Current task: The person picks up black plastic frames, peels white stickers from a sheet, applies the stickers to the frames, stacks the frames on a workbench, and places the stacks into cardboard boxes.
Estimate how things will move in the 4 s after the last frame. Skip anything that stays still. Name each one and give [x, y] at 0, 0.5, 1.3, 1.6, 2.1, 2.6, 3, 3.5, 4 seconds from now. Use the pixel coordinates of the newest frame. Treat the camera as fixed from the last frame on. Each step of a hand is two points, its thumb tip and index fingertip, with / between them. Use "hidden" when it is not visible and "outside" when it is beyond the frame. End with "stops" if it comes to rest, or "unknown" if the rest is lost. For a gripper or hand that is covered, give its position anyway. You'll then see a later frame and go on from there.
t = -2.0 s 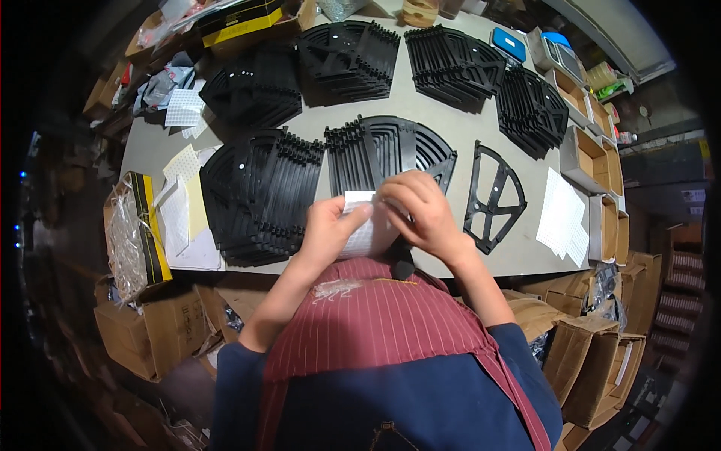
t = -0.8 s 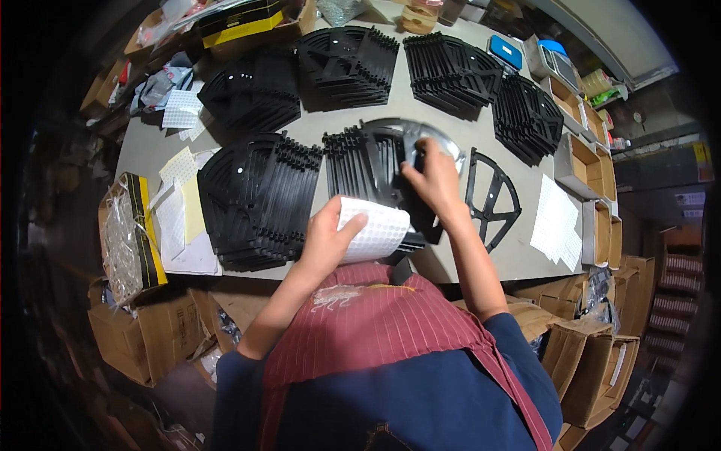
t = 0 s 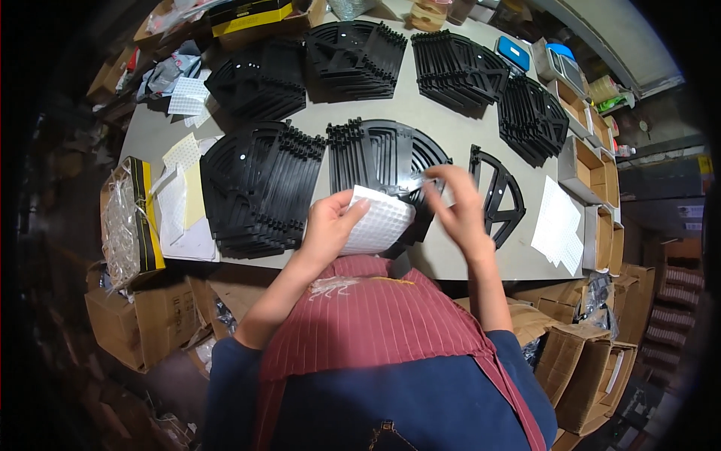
black fan-shaped plastic frame: [406, 176] [406, 176] [406, 178] [503, 178] [495, 200] [495, 200] [495, 200] [495, 200] hidden
black fan-shaped plastic frame: hidden hidden hidden [395, 176] [395, 176] [395, 176] [395, 176] [406, 172] [501, 205]
left hand: [365, 203]/[373, 201] [362, 210]/[369, 208] [363, 208]/[370, 205] [345, 203]/[355, 201] [365, 205]/[371, 202] [359, 209]/[363, 207] [359, 208]/[363, 207] [355, 206]/[361, 203] [355, 199]/[360, 197]
right hand: [433, 188]/[438, 175] [382, 197]/[382, 192] [402, 165]/[418, 150] [497, 168]/[513, 157] [446, 184]/[450, 170] [375, 196]/[375, 190] [409, 161]/[408, 159] [409, 166]/[425, 148] [497, 198]/[512, 183]

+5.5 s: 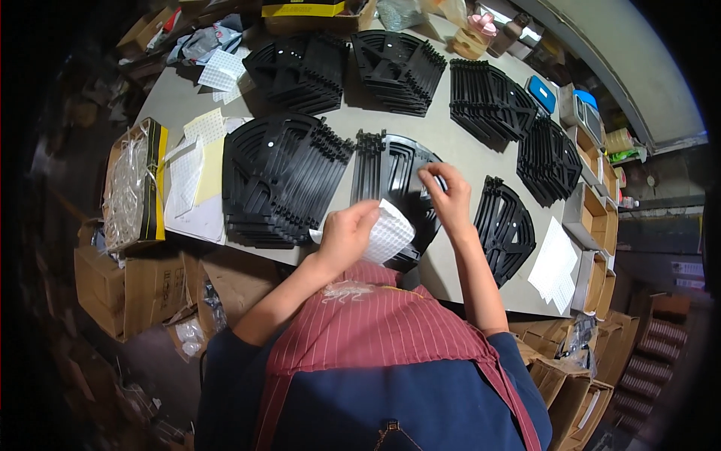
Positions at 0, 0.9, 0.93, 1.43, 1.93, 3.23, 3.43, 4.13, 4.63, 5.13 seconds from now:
white sticker sheet: [383, 232] [380, 243] [380, 246] [383, 239] [378, 236] [387, 234] [386, 232] [369, 232] [358, 230] [343, 225]
black fan-shaped plastic frame: [412, 194] [521, 204] [524, 216] [516, 240] [516, 240] hidden hidden hidden hidden hidden
black fan-shaped plastic frame: hidden [408, 197] [408, 197] [408, 197] [408, 197] [516, 240] [517, 239] [517, 239] [517, 239] hidden
black fan-shaped plastic frame: hidden hidden hidden hidden hidden [401, 193] [401, 193] [401, 193] [401, 193] [512, 221]
left hand: [376, 213]/[377, 204] [366, 230]/[372, 222] [370, 236]/[377, 226] [394, 232]/[398, 231] [385, 227]/[389, 224] [395, 220]/[400, 220] [394, 219]/[400, 218] [375, 219]/[384, 217] [359, 211]/[367, 210] [335, 204]/[343, 201]
right hand: [422, 176]/[424, 174] [510, 206]/[527, 196] [516, 214]/[531, 204] [437, 231]/[440, 217] [411, 204]/[411, 201] [509, 233]/[521, 223] [448, 220]/[455, 207] [411, 199]/[410, 196] [415, 202]/[422, 198] [508, 207]/[524, 196]

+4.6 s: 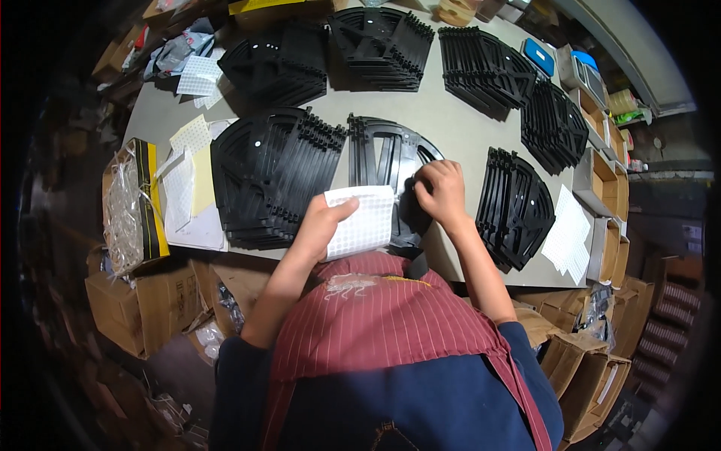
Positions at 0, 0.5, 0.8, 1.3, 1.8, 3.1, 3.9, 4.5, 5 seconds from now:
white sticker sheet: [359, 221] [343, 217] [363, 218] [366, 221] [361, 223] [358, 225] [362, 229] stops
black fan-shaped plastic frame: [400, 175] [521, 194] [528, 214] stops
left hand: [358, 201]/[367, 199] [332, 198]/[341, 193] [358, 194]/[368, 191] [361, 201]/[369, 197] [354, 203]/[361, 201] [351, 206]/[357, 202] [356, 211]/[363, 208] [358, 210]/[366, 207] [364, 214]/[372, 209]
right hand: [416, 184]/[423, 179] [516, 179]/[531, 167] [527, 205]/[539, 194] [503, 202]/[515, 200] [498, 198]/[514, 197] [496, 200]/[512, 198] [494, 192]/[512, 192] [501, 190]/[518, 184] [496, 193]/[507, 181]

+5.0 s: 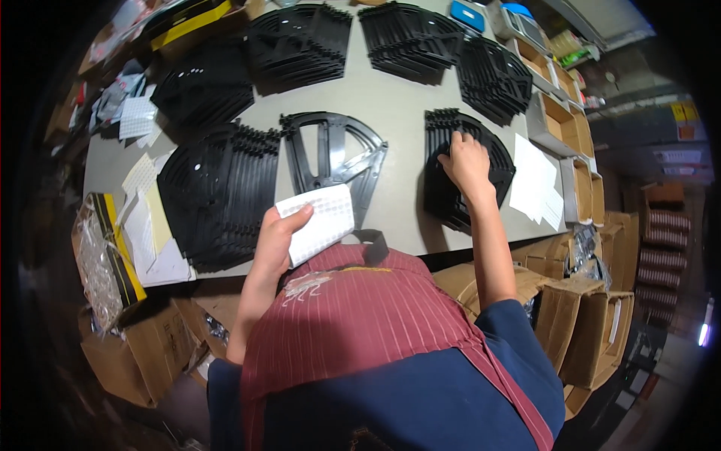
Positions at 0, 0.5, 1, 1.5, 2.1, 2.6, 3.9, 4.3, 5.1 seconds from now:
white sticker sheet: [318, 222] [313, 227] [312, 226] [310, 223] [306, 227] [310, 226] [284, 222] [295, 220] [302, 216]
black fan-shaped plastic frame: [337, 165] [337, 165] [337, 165] [337, 165] [337, 165] [337, 165] [394, 140] [487, 169] [489, 173]
left hand: [310, 208]/[318, 202] [317, 217]/[323, 206] [315, 215]/[322, 207] [308, 215]/[314, 206] [305, 218]/[310, 206] [308, 220]/[314, 209] [262, 215]/[263, 202] [283, 208]/[287, 194] [298, 207]/[302, 192]
right hand: [446, 157]/[454, 142] [341, 201]/[337, 192] [334, 196]/[333, 190] [339, 157]/[340, 157] [323, 198]/[321, 190] [326, 187]/[324, 190] [391, 127]/[414, 111] [481, 156]/[495, 140] [476, 161]/[491, 142]

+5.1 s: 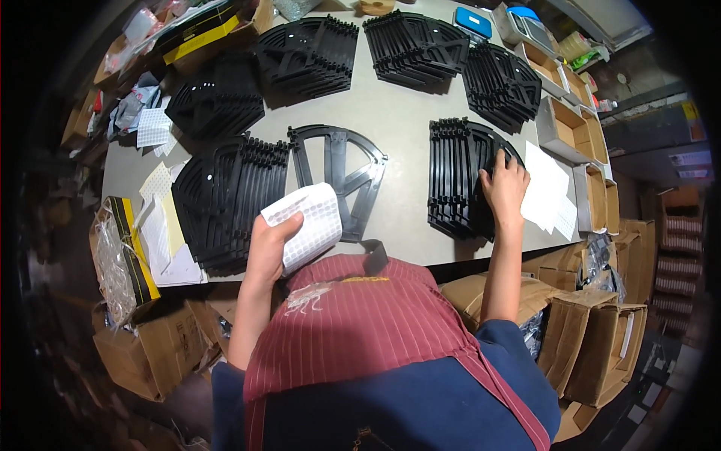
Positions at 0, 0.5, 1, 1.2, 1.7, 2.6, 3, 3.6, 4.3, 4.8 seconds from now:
white sticker sheet: [306, 225] [318, 233] [310, 230] [310, 230] [309, 231] [295, 227] [277, 235] [305, 228] stops
black fan-shaped plastic frame: [340, 178] [340, 178] [340, 178] [340, 178] [340, 178] [342, 178] [501, 154] [490, 174] stops
left hand: [301, 217]/[307, 202] [318, 231]/[325, 216] [308, 227]/[316, 206] [306, 229]/[316, 206] [302, 229]/[311, 208] [286, 218]/[289, 205] [268, 227]/[271, 213] [302, 223]/[309, 212] [299, 226]/[305, 214] [293, 231]/[309, 210]
right hand: [483, 170]/[498, 151] [350, 211]/[346, 197] [338, 209]/[336, 199] [336, 206]/[336, 198] [333, 202]/[333, 200] [339, 175]/[353, 158] [494, 149]/[509, 134] [351, 204]/[346, 184] [330, 209]/[327, 201] [331, 203]/[328, 200]

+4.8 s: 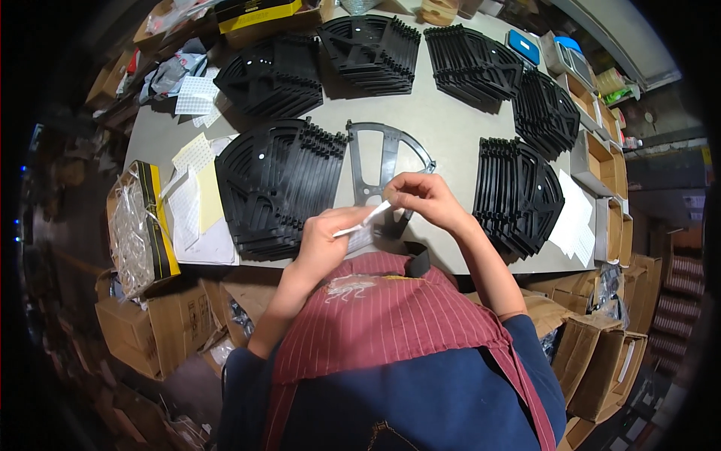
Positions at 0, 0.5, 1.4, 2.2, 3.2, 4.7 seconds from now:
white sticker sheet: [363, 229] [352, 226] [300, 195] [180, 229] [351, 220] [238, 326]
black fan-shaped plastic frame: [388, 176] [388, 176] [383, 181] [547, 199] [538, 195] [538, 195]
left hand: [349, 225]/[370, 206] [343, 221]/[352, 199] [261, 195]/[270, 181] [197, 218]/[212, 190] [338, 225]/[341, 190] [240, 335]/[244, 332]
right hand: [393, 202]/[388, 199] [399, 157]/[401, 153] [373, 173]/[390, 153] [549, 191]/[559, 177] [391, 244]/[383, 197] [480, 168]/[488, 149]

